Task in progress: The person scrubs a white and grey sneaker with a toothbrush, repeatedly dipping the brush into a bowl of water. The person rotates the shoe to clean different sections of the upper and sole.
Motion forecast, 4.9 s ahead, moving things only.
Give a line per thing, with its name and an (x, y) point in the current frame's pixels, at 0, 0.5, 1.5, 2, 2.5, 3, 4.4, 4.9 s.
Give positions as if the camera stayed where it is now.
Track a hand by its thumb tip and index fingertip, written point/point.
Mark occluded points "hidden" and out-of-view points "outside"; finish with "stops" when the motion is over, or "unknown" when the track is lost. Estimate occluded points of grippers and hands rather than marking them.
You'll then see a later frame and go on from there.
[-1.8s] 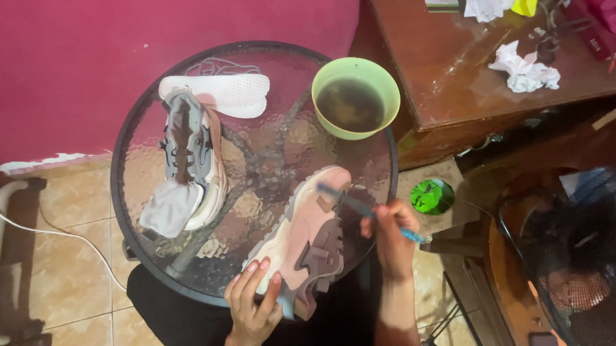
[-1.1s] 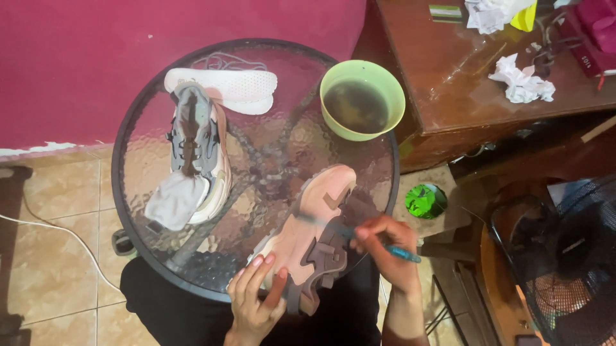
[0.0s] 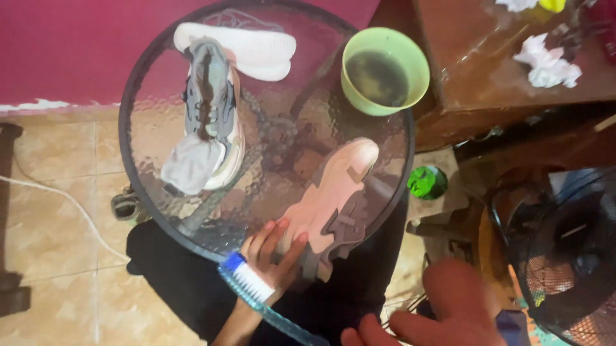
blue toothbrush: (370, 254) (336, 312) (414, 119) (412, 134) (411, 135) (394, 162) (322, 196) (301, 212)
white and grey sneaker: (333, 207) (327, 202) (317, 216) (311, 220) (317, 199) (319, 181) (312, 177) (304, 168)
left hand: (287, 255)/(305, 237) (294, 253)/(301, 236) (327, 287)/(288, 233) (320, 292)/(280, 232) (317, 256)/(279, 216) (303, 226)/(284, 196) (307, 241)/(247, 186) (300, 237)/(236, 183)

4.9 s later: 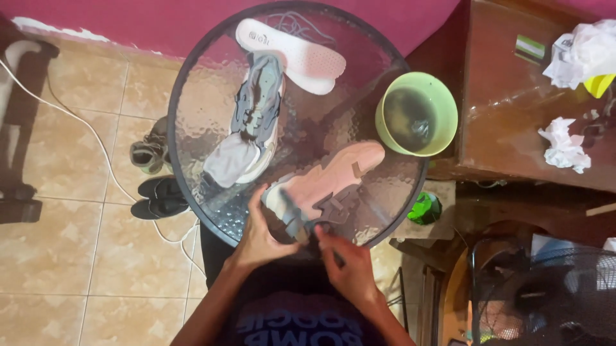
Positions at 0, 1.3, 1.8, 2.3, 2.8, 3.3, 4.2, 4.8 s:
blue toothbrush: (311, 229) (369, 205) (374, 204) (380, 198) (373, 198) (359, 206) (387, 203) (356, 211)
left hand: (303, 246)/(262, 186) (303, 248)/(268, 187) (315, 256)/(271, 186) (315, 250)/(272, 184) stops
right hand: (327, 244)/(320, 230) (364, 227)/(362, 212) (367, 228)/(368, 212) (374, 221)/(379, 205) (377, 218)/(383, 201) (371, 224)/(370, 213) (382, 227)/(386, 211) (368, 227)/(366, 217)

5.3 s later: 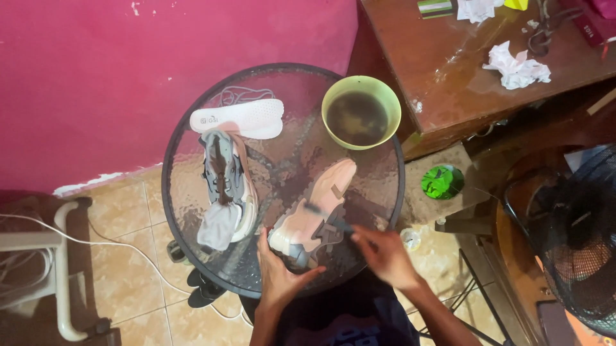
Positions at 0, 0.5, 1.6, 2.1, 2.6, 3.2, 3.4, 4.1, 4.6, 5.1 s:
blue toothbrush: (340, 225) (345, 227) (378, 180) (371, 130) (380, 158) (383, 159) (383, 158) (343, 216) (337, 235) (344, 249)
right hand: (359, 237)/(353, 226) (366, 236)/(360, 233) (382, 195)/(380, 180) (379, 134)/(374, 126) (388, 171)/(386, 157) (388, 177)/(389, 162) (390, 174)/(390, 161) (362, 222)/(355, 211) (353, 241)/(346, 226) (361, 253)/(351, 235)

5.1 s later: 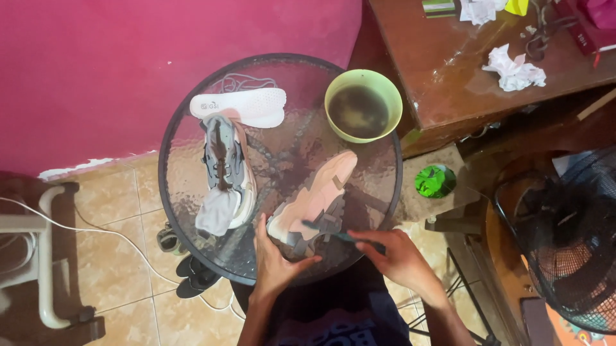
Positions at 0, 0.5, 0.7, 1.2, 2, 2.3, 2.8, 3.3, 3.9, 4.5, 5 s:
blue toothbrush: (343, 236) (333, 223) (328, 217) (318, 227) (320, 219) (322, 217) (331, 210) (345, 204) (349, 195) (341, 203) (342, 202)
right hand: (360, 241)/(350, 223) (349, 229)/(343, 215) (344, 226)/(338, 215) (334, 230)/(325, 223) (337, 228)/(329, 218) (332, 230)/(325, 221) (339, 223)/(332, 212) (348, 215)/(345, 203) (354, 214)/(349, 202) (347, 220)/(343, 205) (343, 221)/(337, 206)

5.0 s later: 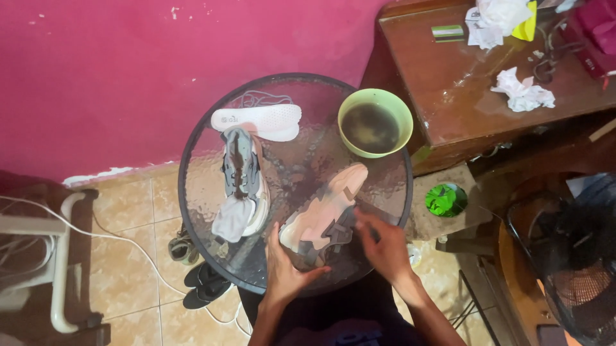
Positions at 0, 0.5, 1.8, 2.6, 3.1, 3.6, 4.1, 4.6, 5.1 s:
blue toothbrush: (354, 213) (346, 224) (335, 234) (329, 235) (400, 164) (395, 149) (396, 158) (408, 155) (380, 208)
right hand: (354, 232)/(348, 218) (352, 239)/(346, 225) (346, 246)/(340, 233) (345, 241)/(337, 230) (401, 183)/(402, 165) (402, 147)/(393, 146) (406, 158)/(397, 154) (410, 164)/(400, 162) (399, 201)/(401, 212)

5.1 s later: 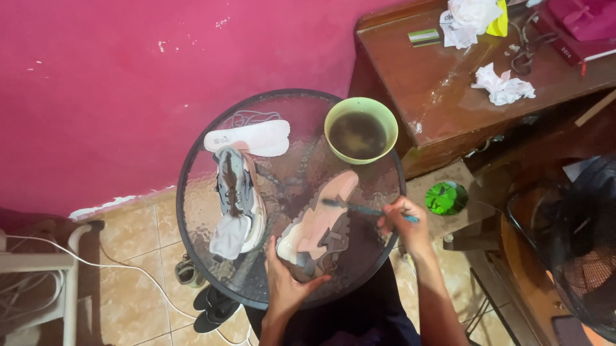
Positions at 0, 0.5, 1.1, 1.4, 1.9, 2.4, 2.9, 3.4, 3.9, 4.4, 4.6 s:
blue toothbrush: (372, 211) (372, 207) (372, 215) (365, 218) (351, 230) (323, 258) (320, 269) (312, 260) (337, 237) (348, 221) (349, 216)
left hand: (327, 277)/(270, 236) (327, 276)/(270, 236) (329, 278)/(271, 237) (329, 277)/(271, 237) (329, 277)/(272, 237) (332, 282)/(271, 237) (330, 278)/(256, 247) (325, 277)/(254, 245) (324, 275)/(266, 239) stops
right hand: (390, 202)/(393, 213) (391, 207)/(393, 218) (390, 211)/(393, 221) (387, 212)/(389, 222) (365, 230)/(367, 239) (342, 252)/(341, 256) (330, 271)/(331, 270) (328, 257)/(328, 261) (356, 232)/(360, 239) (366, 214)/(371, 222) (366, 214)/(359, 211)

